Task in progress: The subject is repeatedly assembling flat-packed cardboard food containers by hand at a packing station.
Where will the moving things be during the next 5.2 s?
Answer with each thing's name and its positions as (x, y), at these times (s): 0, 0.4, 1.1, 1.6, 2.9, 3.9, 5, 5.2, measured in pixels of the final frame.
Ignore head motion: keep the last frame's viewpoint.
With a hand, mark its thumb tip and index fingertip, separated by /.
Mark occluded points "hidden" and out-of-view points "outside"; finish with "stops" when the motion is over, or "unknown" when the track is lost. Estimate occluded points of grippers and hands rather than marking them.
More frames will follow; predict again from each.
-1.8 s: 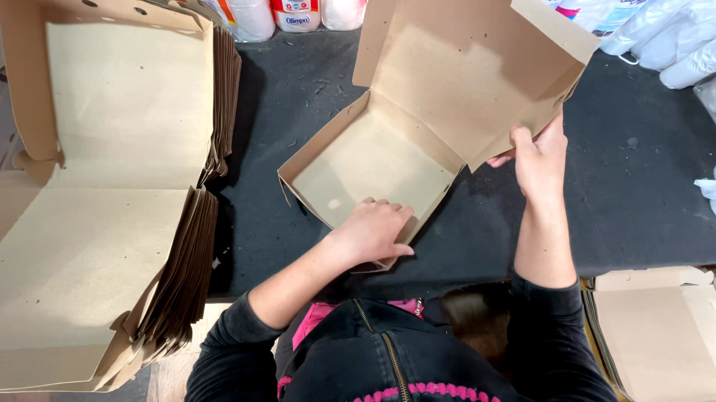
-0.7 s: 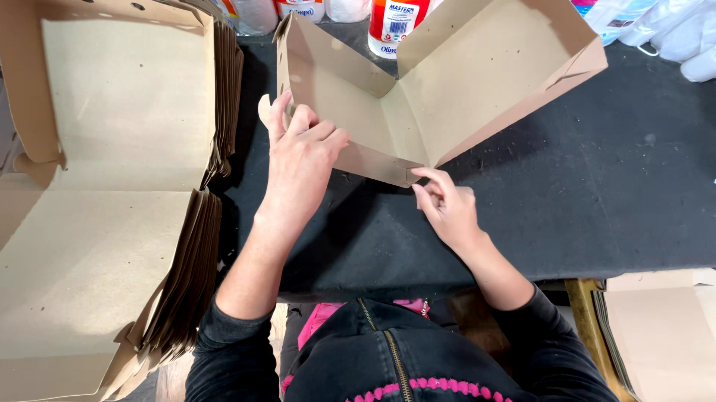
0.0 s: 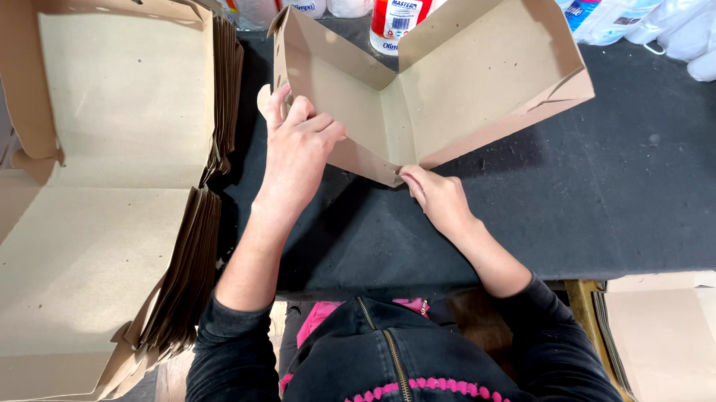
open cardboard clamshell box: (403, 117) (399, 118) (396, 115) (398, 114) (330, 137) (326, 133) (330, 131) (324, 128)
left hand: (345, 129)/(333, 138) (350, 129)/(341, 143) (379, 155)/(382, 158) (383, 158)/(383, 162) (320, 190)/(308, 186) (377, 189)/(367, 184) (435, 160)/(419, 172) (430, 94)/(420, 102)
right hand: (408, 177)/(403, 174) (400, 175)/(398, 175) (402, 179)/(397, 184) (402, 181)/(397, 175) (414, 194)/(404, 191) (453, 188)/(449, 186) (479, 183)/(473, 194) (473, 193)/(469, 203)

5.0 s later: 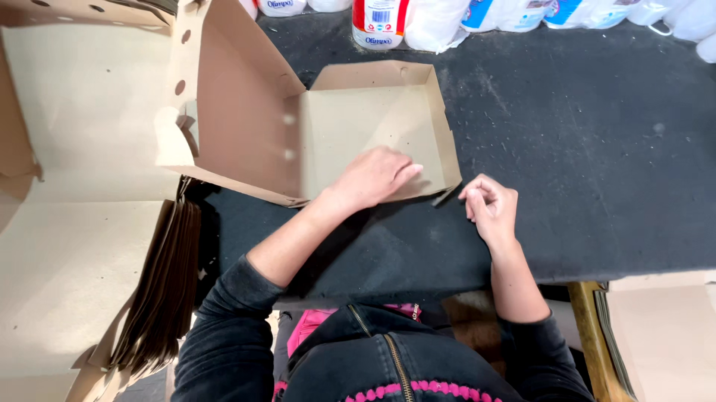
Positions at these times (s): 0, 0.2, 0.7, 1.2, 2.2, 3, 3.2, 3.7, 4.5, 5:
open cardboard clamshell box: (308, 134) (303, 131) (300, 115) (316, 121) (350, 133) (348, 130) (357, 142) (383, 151) (386, 152) (395, 164)
left hand: (416, 163)/(402, 174) (412, 92)/(402, 100) (400, 54)/(380, 69) unknown
right hand: (465, 185)/(459, 196) (458, 196)/(455, 206) (484, 194)/(472, 203) (492, 207)/(490, 190) (406, 203)/(406, 197) (421, 197)/(421, 192) (447, 202)/(450, 196) (391, 225)/(384, 219) (347, 216)/(332, 214) (368, 263)/(357, 250)

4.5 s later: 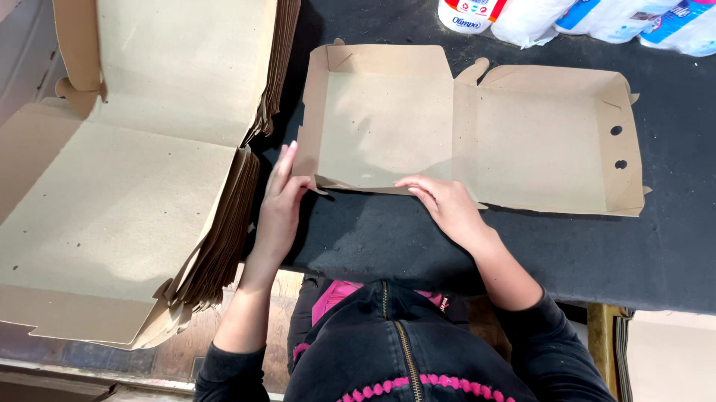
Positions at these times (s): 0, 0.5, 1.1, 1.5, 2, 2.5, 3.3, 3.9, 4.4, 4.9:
open cardboard clamshell box: (464, 134) (466, 149) (469, 148) (421, 98) (156, 100) (140, 127) (155, 120) stops
left hand: (310, 186)/(312, 189) (313, 166)/(311, 142) (307, 174)/(303, 134) (197, 274)/(141, 219) (12, 360)/outside (22, 323)/outside (42, 348)/(35, 306) (453, 80)/(466, 52) (438, 60)/outside (310, 31)/outside
right hand: (414, 191)/(398, 187) (425, 243)/(415, 229) (572, 212)/(559, 202) (589, 133)/(569, 117) (252, 10)/outside (228, 56)/(234, 44) (212, 105)/(188, 62) (443, 111)/(472, 65) (465, 76)/(520, 7) (616, 39)/(535, 5)

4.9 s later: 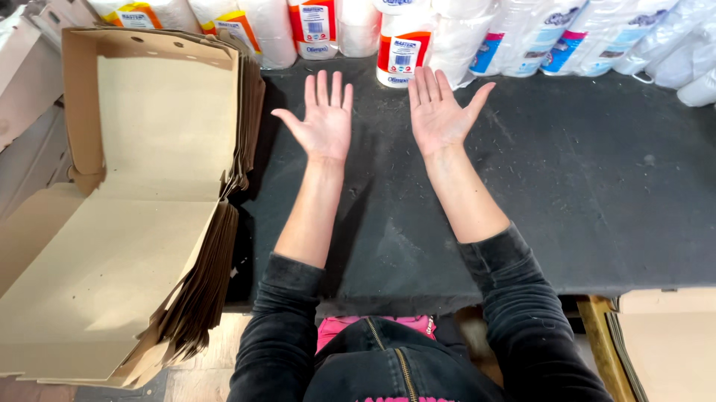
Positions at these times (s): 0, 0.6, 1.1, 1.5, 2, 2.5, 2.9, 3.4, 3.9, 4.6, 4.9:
stack of four closed cardboard boxes: hidden hidden hidden hidden hidden outside outside outside (626, 112) (609, 119) (609, 119)
left hand: (270, 110)/(310, 73) (450, 139)/(456, 129) (623, 331)/(653, 308) (618, 313)/(654, 296) (623, 310)/(654, 296) (625, 313)/(659, 298) (618, 310)/(660, 297) (600, 301)/(638, 296) (596, 296)/(625, 287) (603, 300)/(645, 299) (611, 300)/(653, 293)
right hand: (490, 81)/(437, 68) (558, 169)/(533, 149) outside outside outside outside outside outside (645, 163)/(666, 179) outside outside

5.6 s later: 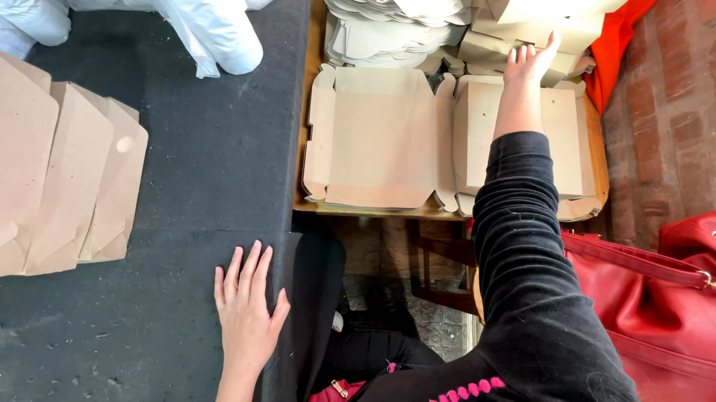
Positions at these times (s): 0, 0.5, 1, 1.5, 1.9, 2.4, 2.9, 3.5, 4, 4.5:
stack of two closed cardboard boxes: (543, 17) (543, 17) (553, 3) (550, 3) outside outside (140, 79) outside outside outside
roll of white plastic bags: (224, 33) (224, 33) (224, 33) (224, 33) (224, 33) (224, 33) (224, 33) (224, 33) (224, 33) outside
left hand: (279, 290)/(269, 250) (278, 286)/(266, 245) (279, 284)/(266, 243) (280, 280)/(269, 239) (277, 286)/(269, 246) (272, 293)/(265, 258) (272, 289)/(263, 255) (270, 287)/(263, 256) (272, 302)/(264, 267) (267, 303)/(256, 264)
right hand: (554, 30)/(540, 54) (555, 21)/(540, 49) (582, 19)/(568, 48) (586, 23)/(590, 33) (604, 15)/(601, 9) (493, 12)/outside (158, 137)/(173, 26) outside (168, 24)/outside (173, 20)/outside

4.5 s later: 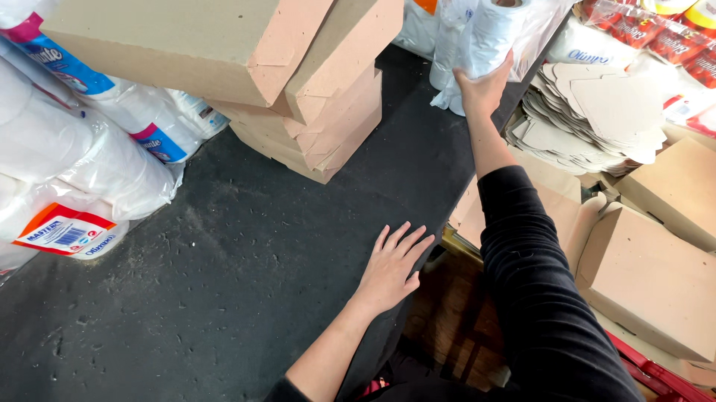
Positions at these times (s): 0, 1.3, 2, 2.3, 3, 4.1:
roll of white plastic bags: (487, 47) hidden (394, 49) stops
left hand: (416, 270)/(432, 236) (411, 261)/(425, 237) (416, 266)/(433, 231) (415, 267)/(434, 232) (413, 274)/(434, 239) (424, 279)/(446, 247)
right hand: (457, 67)/(512, 48) (366, 32)/(396, 0) (441, 55)/(463, 51) (443, 59)/(471, 45) (254, 57)/(192, 44) (715, 314)/outside

